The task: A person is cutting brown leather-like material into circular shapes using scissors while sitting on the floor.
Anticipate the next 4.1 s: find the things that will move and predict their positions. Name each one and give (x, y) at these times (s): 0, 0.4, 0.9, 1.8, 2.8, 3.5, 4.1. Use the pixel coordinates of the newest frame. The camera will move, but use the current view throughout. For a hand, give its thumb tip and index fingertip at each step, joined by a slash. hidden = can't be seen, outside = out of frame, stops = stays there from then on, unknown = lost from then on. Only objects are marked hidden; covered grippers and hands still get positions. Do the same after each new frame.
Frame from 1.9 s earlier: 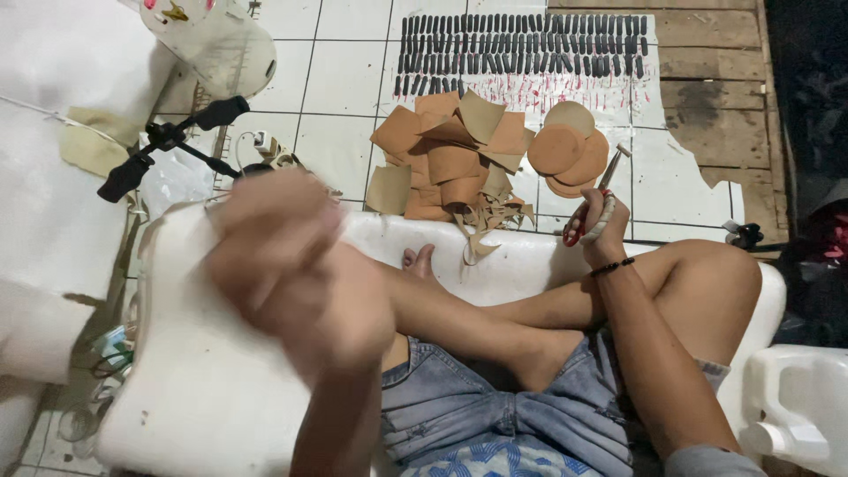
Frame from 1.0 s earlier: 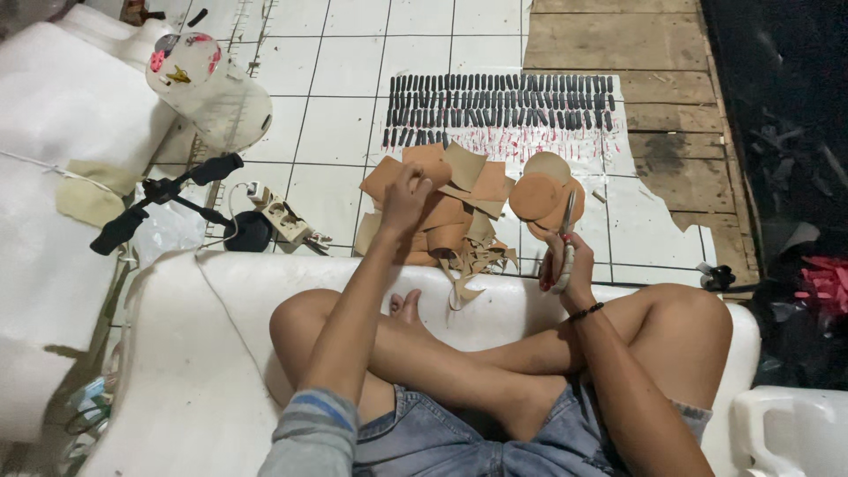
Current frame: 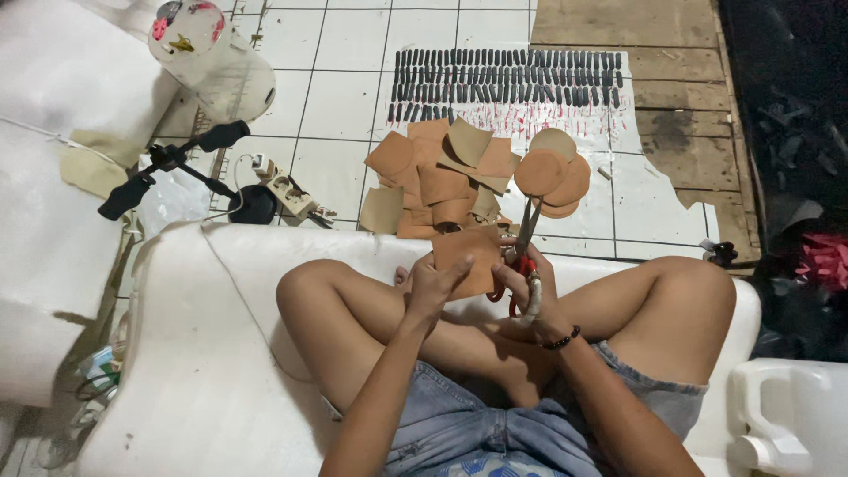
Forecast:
red-handled scissors: (522, 254) (513, 279) (507, 285) (503, 287) (493, 290) (498, 284) (502, 282)
brown leather piece: (468, 261) (457, 248) (461, 250) (452, 249) (450, 239) (453, 243) (458, 245)
left hand: (485, 262)/(473, 262) (458, 251)/(454, 258) (459, 256)/(455, 259) (455, 250)/(447, 257) (451, 244)/(434, 242) (464, 251)/(454, 278) (472, 252)/(467, 275)
right hand: (494, 275)/(500, 249) (497, 295)/(496, 287) (491, 293)/(498, 297) (491, 297)/(493, 296) (483, 293)/(483, 294) (483, 289)/(483, 291) (488, 285)/(489, 291)

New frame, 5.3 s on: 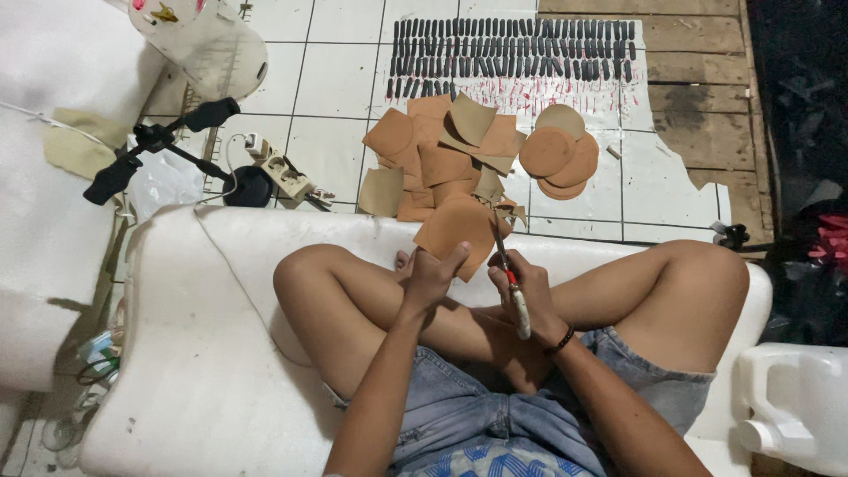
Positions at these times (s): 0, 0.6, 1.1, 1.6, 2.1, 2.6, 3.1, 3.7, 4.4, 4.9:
left hand: (471, 253)/(466, 235) (462, 249)/(452, 249) (462, 242)/(451, 249) (473, 250)/(472, 263) (478, 243)/(471, 257) (459, 245)/(458, 241) (457, 248)/(450, 247) (460, 249)/(453, 249) (453, 251)/(447, 235) (480, 270)/(465, 252)

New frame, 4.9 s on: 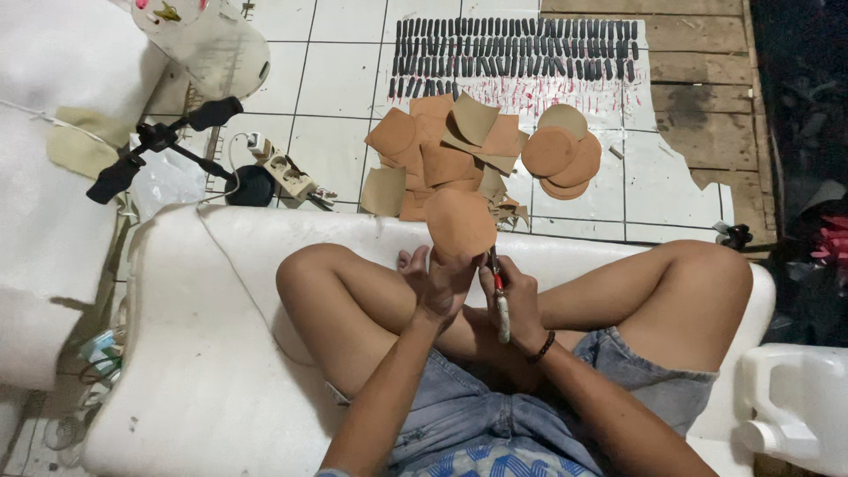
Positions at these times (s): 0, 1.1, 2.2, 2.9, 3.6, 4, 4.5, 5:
red-handled scissors: (497, 281) (496, 275) (540, 245) (532, 253) (515, 264) stops
brown leather piece: (460, 224) (467, 204) (489, 207) (490, 259) (447, 214) (443, 222) (444, 228) (457, 240)
left hand: (481, 269)/(467, 251) (435, 232)/(435, 208) (470, 221)/(474, 201) (482, 239)/(476, 228) (441, 216)/(442, 226) (439, 220)/(431, 237) (449, 220)/(437, 233) (458, 239)/(445, 250)
right hand: (487, 274)/(487, 275) (487, 275)/(489, 277) (525, 247)/(524, 246) (520, 256)/(523, 275) (497, 274)/(490, 276) (489, 280)/(500, 294) (491, 283)/(496, 287) (495, 275)/(495, 274)

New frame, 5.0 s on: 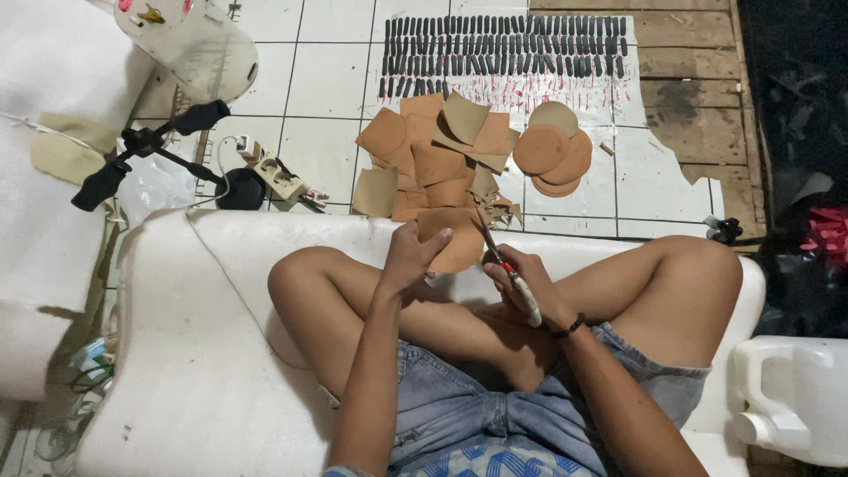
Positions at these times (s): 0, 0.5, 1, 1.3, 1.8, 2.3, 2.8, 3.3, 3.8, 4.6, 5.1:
brown leather piece: (449, 238) (448, 240) (452, 217) (440, 217) (450, 221) stops
left hand: (450, 239)/(437, 250) (451, 237)/(442, 245) (439, 232)/(439, 218) (451, 233)/(452, 237) (465, 230)/(463, 247) (458, 231)/(456, 261) (462, 232)/(458, 250) (462, 235)/(455, 249) (450, 228)/(449, 249) (451, 243)/(449, 259) (451, 235)/(443, 253)

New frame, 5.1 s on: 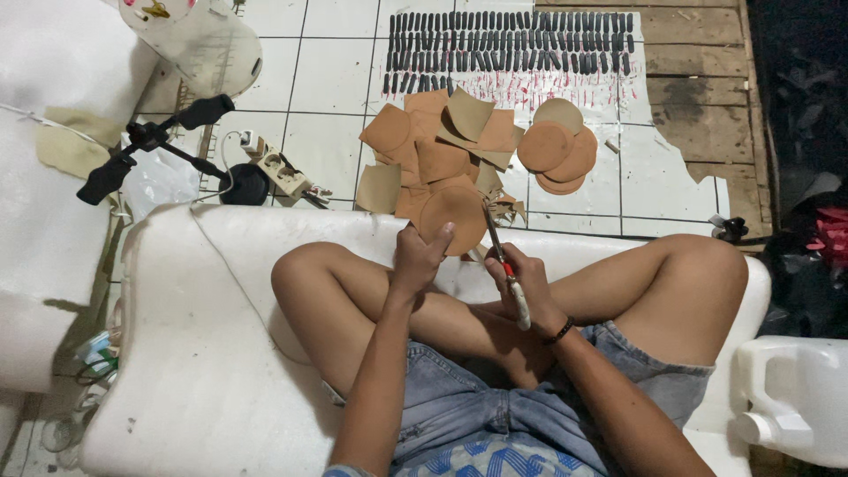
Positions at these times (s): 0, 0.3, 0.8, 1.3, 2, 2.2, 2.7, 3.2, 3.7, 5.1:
left hand: (454, 232)/(446, 250) (449, 224)/(443, 232) (452, 223)/(461, 250) (472, 237)/(471, 261) (464, 237)/(460, 255) (460, 237)/(454, 239) (453, 236)/(448, 229) (462, 241)/(455, 239) (452, 233)/(441, 231) (471, 238)/(469, 248)

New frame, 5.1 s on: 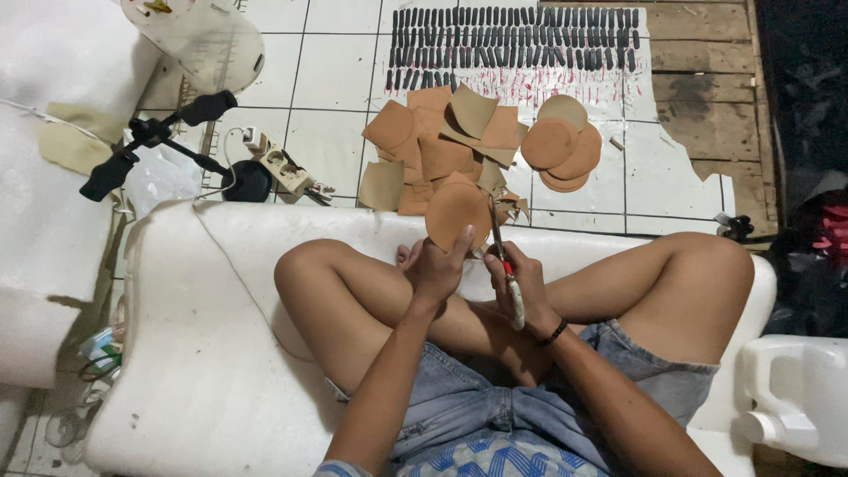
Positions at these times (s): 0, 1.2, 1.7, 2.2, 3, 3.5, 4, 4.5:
left hand: (473, 233)/(470, 243) (463, 237)/(462, 227) (461, 235)/(454, 226) (473, 228)/(460, 241) (480, 237)/(479, 229) (472, 240)/(467, 229) (465, 231)/(457, 226) (487, 236)/(478, 230)

